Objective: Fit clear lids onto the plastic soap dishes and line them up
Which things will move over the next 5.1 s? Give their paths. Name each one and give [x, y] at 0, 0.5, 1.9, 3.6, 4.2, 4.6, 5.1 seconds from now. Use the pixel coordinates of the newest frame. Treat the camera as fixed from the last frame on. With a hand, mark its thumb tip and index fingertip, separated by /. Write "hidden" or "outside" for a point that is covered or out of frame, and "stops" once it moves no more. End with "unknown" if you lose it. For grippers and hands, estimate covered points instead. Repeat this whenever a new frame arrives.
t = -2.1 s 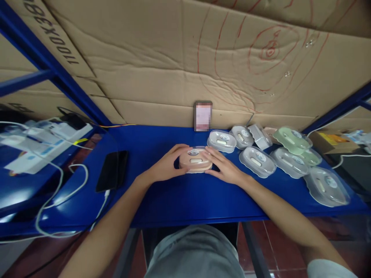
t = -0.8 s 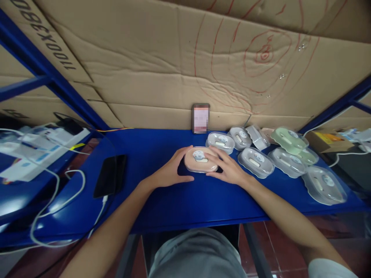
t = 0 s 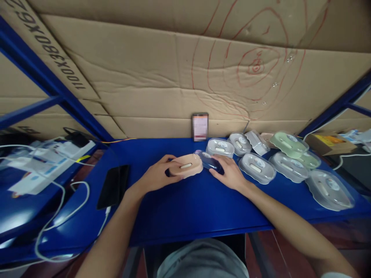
peach soap dish tray: [185, 165] [178, 156] [169, 150] stops
cream soap dish base: [190, 176] [181, 171] [185, 166] [174, 167] stops
clear lid with sticker: [208, 161] [206, 160] [215, 179] [204, 185] stops
pale gray soap dish: [220, 149] [220, 149] [218, 154] [207, 161] stops
clear lid with sticker: [241, 141] [241, 141] [241, 141] [252, 142] [255, 143] stops
gray soap dish tray: [257, 168] [257, 168] [257, 168] [257, 168] [242, 176] [237, 178] [237, 177]
clear lid with sticker: [258, 164] [258, 164] [258, 164] hidden hidden [245, 163] [248, 162]
left hand: [182, 177]/[182, 165] [175, 160]/[174, 158] [195, 180]/[196, 170] [198, 186]/[198, 179] stops
right hand: [211, 170]/[210, 157] [211, 171]/[210, 160] [219, 162]/[219, 157] [240, 144]/[240, 142] unknown

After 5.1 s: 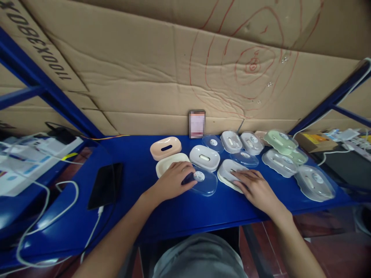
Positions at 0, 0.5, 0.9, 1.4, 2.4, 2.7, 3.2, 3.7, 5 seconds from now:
gray soap dish with cream base: [252, 145] [252, 145] [252, 145] [247, 140] [240, 137] [242, 136] [247, 141] stops
right hand: [236, 182]/[230, 172] [242, 158]/[236, 153] [247, 141]/[250, 133] [246, 147]/[247, 145] [242, 137]/[246, 141] [251, 134]/[252, 132] [229, 149]/[227, 143] [234, 142]/[234, 141] [271, 143]/[282, 133]

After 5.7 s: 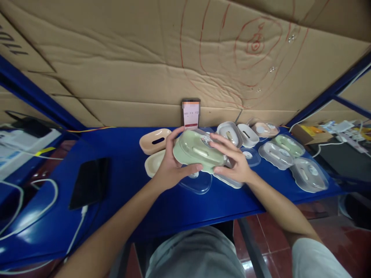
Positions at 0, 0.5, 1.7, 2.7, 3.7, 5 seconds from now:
green soap dish tray: [198, 152] [187, 150] [242, 131] stops
clear lid with sticker: [203, 144] [255, 131] hidden hidden hidden hidden
cream soap dish base: hidden [186, 161] [145, 133] [131, 137] stops
gray soap dish tray: [276, 155] [276, 155] [273, 156] [185, 147] [222, 120] [223, 128]
clear lid with sticker: [278, 152] [278, 152] [274, 152] [212, 121] hidden hidden
cream soap dish base: hidden hidden hidden [189, 161] [161, 136] [168, 133]
green soap dish tray: [289, 145] [289, 145] [289, 145] [289, 145] [289, 145] [262, 131]
clear lid with sticker: [291, 143] [291, 143] [291, 143] [291, 143] [291, 143] [262, 122]
left hand: [203, 170]/[184, 129] [190, 153]/[175, 132] [145, 134]/[136, 134] [187, 151]/[175, 132] [169, 143]/[155, 128] [204, 176]/[194, 139]
right hand: [216, 166]/[213, 140] [246, 127]/[245, 119] [274, 139]/[275, 134] [213, 133]/[213, 120] [224, 123]/[222, 123] [261, 141]/[270, 118]

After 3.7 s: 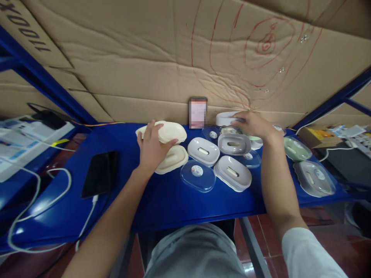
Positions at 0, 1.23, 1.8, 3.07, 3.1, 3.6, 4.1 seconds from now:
gray soap dish tray: [230, 119] [230, 126] stops
cream soap dish base: [169, 132] [178, 129] stops
green soap dish tray: [296, 149] [270, 130] [192, 143] [204, 131] stops
clear lid with sticker: [298, 146] [270, 122] [236, 117] hidden hidden hidden hidden
cream soap dish base: hidden hidden [193, 154] [150, 126] [150, 126] [150, 126] hidden
gray soap dish tray: [314, 179] [314, 179] [314, 179] [314, 179] [314, 179] [299, 168] [128, 125]
clear lid with sticker: [318, 175] [318, 175] [318, 175] [318, 175] [318, 175] [307, 164] [175, 117]
cream soap dish base: hidden hidden hidden hidden hidden [293, 175] [127, 135]
left hand: [176, 140]/[164, 125] [211, 173]/[202, 136] [193, 148]/[181, 127] [150, 128]/[130, 123] [149, 128]/[129, 122] [185, 144]/[184, 135] [126, 116]/[116, 108]
right hand: [231, 123]/[228, 122] [268, 142]/[279, 119] [229, 123]/[230, 114] [242, 115]/[233, 111] [255, 115]/[247, 110] [289, 168]/[307, 157] [169, 130]/[176, 109]

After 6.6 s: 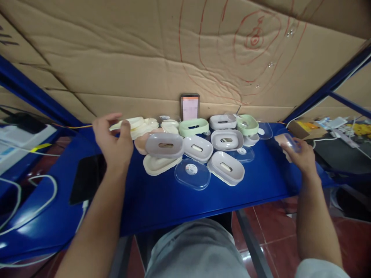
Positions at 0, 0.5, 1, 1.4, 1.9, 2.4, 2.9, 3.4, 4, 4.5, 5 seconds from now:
clear lid with sticker: [192, 174] [192, 174] [192, 174] [192, 174] [192, 174] [192, 174] [192, 174] [186, 180] [175, 191] [165, 192] [162, 194]
gray soap dish tray: [226, 167] [226, 167] [226, 167] [226, 167] [226, 167] [226, 167] [226, 167] [234, 161] [271, 158] stops
cream soap dish base: hidden hidden hidden hidden hidden hidden hidden [225, 174] [225, 174] [214, 180] [208, 184]
peach soap dish tray: [286, 144] [191, 144] [138, 122] [178, 135] [211, 112] [224, 121] stops
clear lid with sticker: [289, 141] [193, 135] [202, 142] stops
cream soap dish base: hidden hidden [140, 132] [149, 136] [161, 140] stops
left hand: [128, 124]/[124, 115] [191, 155]/[177, 121] [138, 120]/[117, 114] [176, 145]/[160, 118] [158, 131]/[152, 123] [153, 131]/[153, 130] [182, 162]/[187, 153] [185, 200]/[191, 187] [175, 204]/[177, 186] [160, 210]/[162, 190] [148, 202]/[154, 188]
right hand: [281, 146]/[291, 139] [195, 139]/[190, 126] [199, 152]/[194, 139] [185, 150]/[174, 131] [214, 113]/[214, 123] [220, 123]/[218, 121] [267, 142]/[258, 140] [243, 177]/[237, 169] [245, 179]/[240, 167] [225, 198]/[209, 195] [217, 192]/[209, 185]

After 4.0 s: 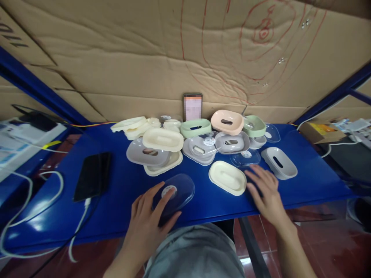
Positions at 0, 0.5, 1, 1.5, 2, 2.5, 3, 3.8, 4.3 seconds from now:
clear lid with sticker: [174, 194] [164, 195] [160, 197] [158, 199] [158, 199] [158, 199] [143, 195] [136, 193] [136, 193]
cream soap dish base: [228, 178] [215, 185] [207, 189] [211, 191] [209, 204] hidden hidden hidden hidden
gray soap dish tray: [147, 152] [147, 152] [147, 152] [152, 159] [210, 186] [209, 191] [202, 195] stops
clear lid with sticker: [207, 143] [207, 143] [207, 143] [207, 143] [207, 143] [207, 143] [206, 143] [204, 161] [205, 157]
left hand: [174, 207]/[176, 189] [158, 213]/[161, 192] [146, 204]/[153, 190] [143, 170]/[146, 162] [204, 200]/[207, 195] [201, 211]/[210, 202] [144, 211]/[151, 198] [187, 210]/[191, 203] [181, 215]/[183, 211]
right hand: [249, 185]/[244, 172] [227, 204]/[209, 200] [218, 197]/[209, 189] [219, 195]/[217, 178] [220, 203]/[216, 186] [221, 204]/[213, 191] [171, 158]/[168, 146] [206, 176]/[198, 158] [210, 172]/[202, 155]

